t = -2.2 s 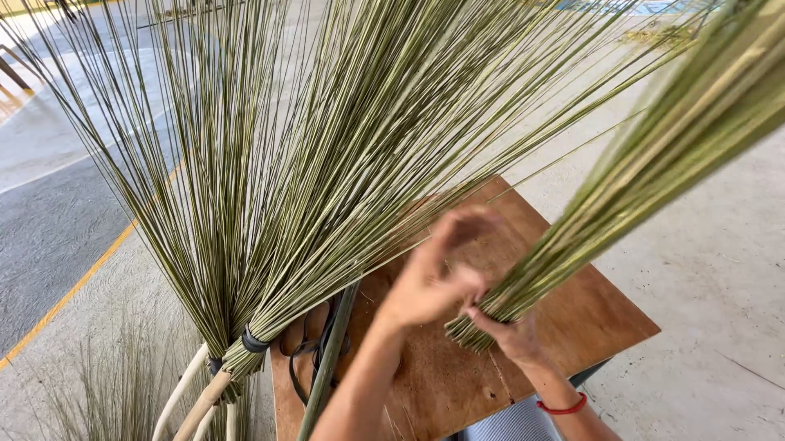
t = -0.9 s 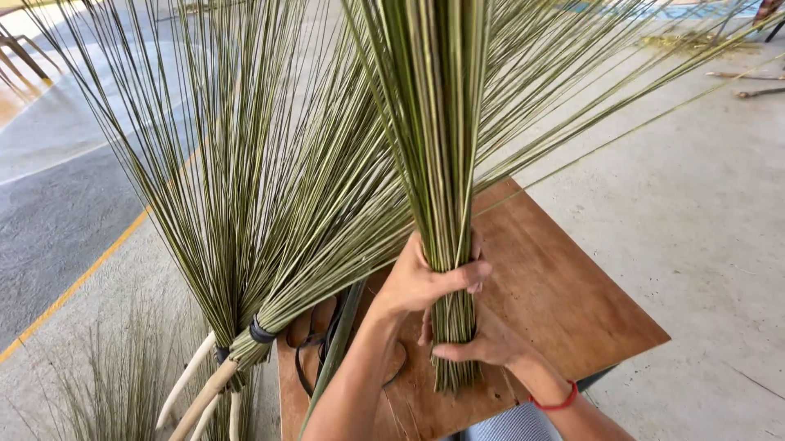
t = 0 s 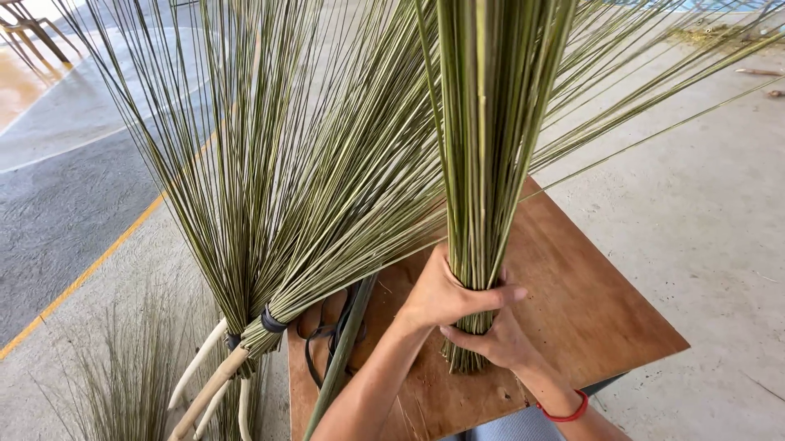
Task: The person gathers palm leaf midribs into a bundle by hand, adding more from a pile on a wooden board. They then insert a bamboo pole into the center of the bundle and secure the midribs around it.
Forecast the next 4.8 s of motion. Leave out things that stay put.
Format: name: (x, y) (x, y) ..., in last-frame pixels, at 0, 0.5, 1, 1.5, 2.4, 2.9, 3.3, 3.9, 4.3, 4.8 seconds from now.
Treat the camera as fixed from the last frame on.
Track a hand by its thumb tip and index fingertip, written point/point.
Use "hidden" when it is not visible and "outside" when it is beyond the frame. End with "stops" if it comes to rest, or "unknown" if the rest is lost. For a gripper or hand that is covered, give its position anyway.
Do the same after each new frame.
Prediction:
bundle of green palm midribs: (488, 153) (515, 146) (500, 145) (515, 155) (530, 151) (702, 271) (657, 281) (600, 224) (601, 236) (605, 240)
green bamboo pole: (326, 394) (326, 394) (326, 394) (326, 394) (326, 394) (326, 394) (326, 394) (326, 394) (326, 394) (338, 362)
left hand: (515, 296)/(502, 278) (506, 297)/(502, 286) (503, 306)/(498, 296) (506, 325)/(496, 318) (502, 335)/(503, 290) (547, 348)/(548, 316) (484, 334)/(484, 327) (453, 332)/(441, 317) (453, 279)/(445, 262) (369, 258)/(359, 258)
right hand: (446, 332)/(454, 281) (448, 333)/(452, 293) (448, 345)/(455, 301) (452, 350)/(458, 307) (457, 278)/(461, 270) (600, 292)/(602, 293) (567, 279)/(567, 281) (536, 238)/(525, 243) (490, 275)/(489, 277) (495, 275)/(493, 275)

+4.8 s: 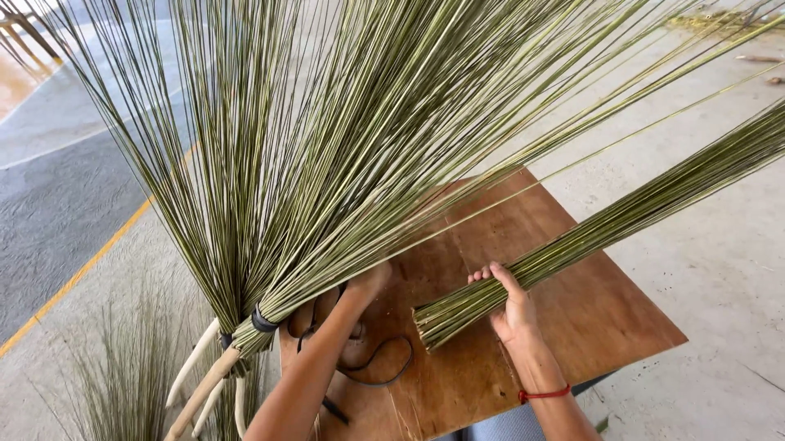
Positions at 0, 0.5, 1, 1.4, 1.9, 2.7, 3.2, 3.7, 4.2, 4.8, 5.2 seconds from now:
bundle of green palm midribs: (607, 228) (627, 234) (638, 243) (638, 236) (630, 235) (629, 221) (624, 222) (616, 216) (610, 217) (608, 215) (607, 206)
green bamboo pole: (333, 355) (343, 325) (337, 353) (337, 356) (332, 357) (330, 357) (326, 361) (331, 360) (328, 361) (319, 365) (307, 373)
left hand: (366, 249)/(356, 249) (383, 308)/(378, 281) (336, 366)/(336, 333) (332, 373)/(334, 339) (375, 351)/(370, 309) (476, 298)/(478, 273) (471, 298)/(467, 271) (472, 303)/(472, 264) (480, 299)/(462, 262) (482, 329)/(469, 268) (493, 307)/(471, 269)
right hand: (494, 265)/(492, 265) (528, 251)/(529, 254) (549, 249)/(547, 248) (558, 245)/(548, 243) (543, 250)/(539, 246) (546, 241)/(531, 251) (549, 243)/(523, 249) (522, 246)/(518, 244) (511, 253)/(512, 251) (507, 251)/(509, 249) (504, 240)/(508, 247)

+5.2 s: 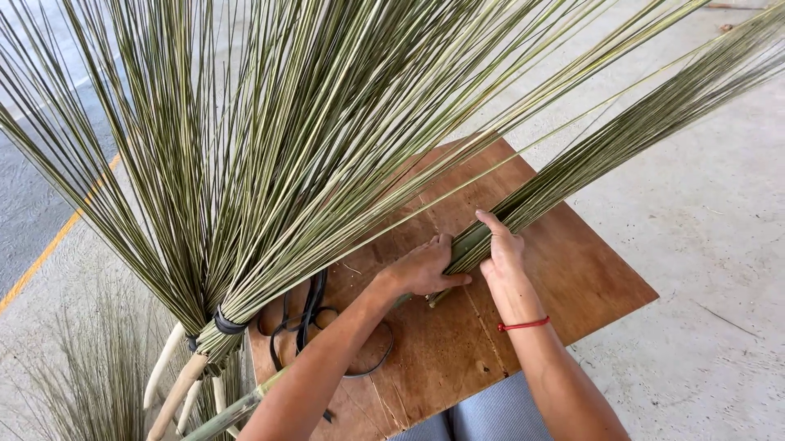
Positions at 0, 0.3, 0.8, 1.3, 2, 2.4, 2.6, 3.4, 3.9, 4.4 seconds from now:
bundle of green palm midribs: (579, 170) (579, 168) (582, 164) (578, 166) (585, 165) (577, 163) (574, 159) (561, 163) (556, 161) (567, 168)
green bamboo pole: (282, 376) (275, 383) (256, 399) (281, 382) (269, 394) (262, 404) (255, 400) (372, 324) (377, 322) (381, 323)
left hand: (471, 283)/(446, 245) (473, 276)/(447, 246) (463, 293)/(434, 255) (467, 277)/(438, 243) (464, 301)/(443, 254) (454, 291)/(434, 252) (455, 282)/(446, 247) (469, 279)/(435, 253) (462, 261)/(442, 228) (474, 277)/(448, 231)
right hand: (477, 213)/(482, 219) (476, 218)/(478, 222) (477, 217)/(478, 215) (474, 216)/(471, 216) (474, 221)/(474, 221) (469, 214)/(479, 225) (479, 195)/(483, 207) (468, 218)/(468, 222) (472, 213)/(471, 220) (479, 215)/(505, 244)

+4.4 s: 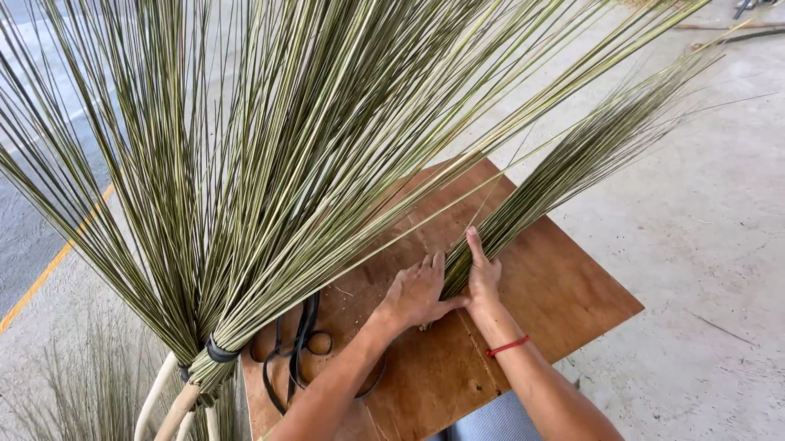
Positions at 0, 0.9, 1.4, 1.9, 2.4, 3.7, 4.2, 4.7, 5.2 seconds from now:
bundle of green palm midribs: (547, 185) (547, 190) (550, 192) (549, 214) (538, 224) (542, 230) (545, 230) (546, 231) (554, 234)
green bamboo pole: (375, 343) (381, 345) (372, 353) (253, 420) (243, 407) (249, 397) (245, 407) (249, 400) (250, 403)
left hand: (464, 293)/(438, 249) (468, 300)/(446, 249) (453, 301)/(451, 245) (435, 327)/(433, 297) (333, 366)/(354, 344) (318, 343)/(362, 329) (329, 360)/(375, 344) (313, 333)/(327, 278) (323, 270)/(350, 264)
right hand: (467, 233)/(494, 260) (467, 241)/(465, 242) (467, 239)/(467, 237) (449, 260)/(450, 262) (444, 260)/(443, 260) (450, 270)/(457, 257) (451, 264)/(456, 257) (454, 262)/(457, 259) (461, 268)/(465, 257)

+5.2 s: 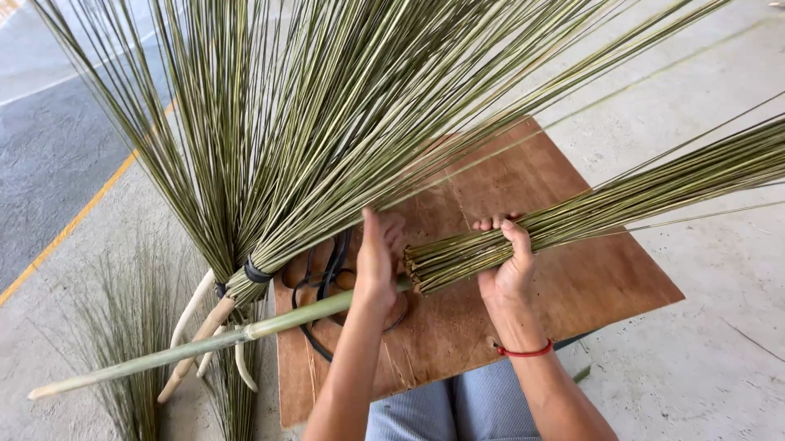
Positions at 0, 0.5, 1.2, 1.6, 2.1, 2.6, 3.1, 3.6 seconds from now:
bundle of green palm midribs: (613, 203) (611, 203) (605, 186) (610, 188) (616, 188) (618, 192) (614, 190) (615, 185)
green bamboo pole: (288, 321) (289, 322) (288, 315) stops
left hand: (368, 210)/(391, 211) (397, 199)/(396, 202) (385, 312)/(401, 277) (408, 286)/(410, 270) (390, 284)/(411, 279) (384, 231)/(398, 208) (455, 227)/(437, 203) (454, 281)/(441, 247)
right hand: (505, 227)/(510, 217) (506, 227)/(513, 218) (499, 210)/(499, 208) (505, 211)/(507, 209) (511, 210)/(513, 207) (511, 213)/(516, 207) (508, 211)/(513, 205) (509, 209)/(513, 201)

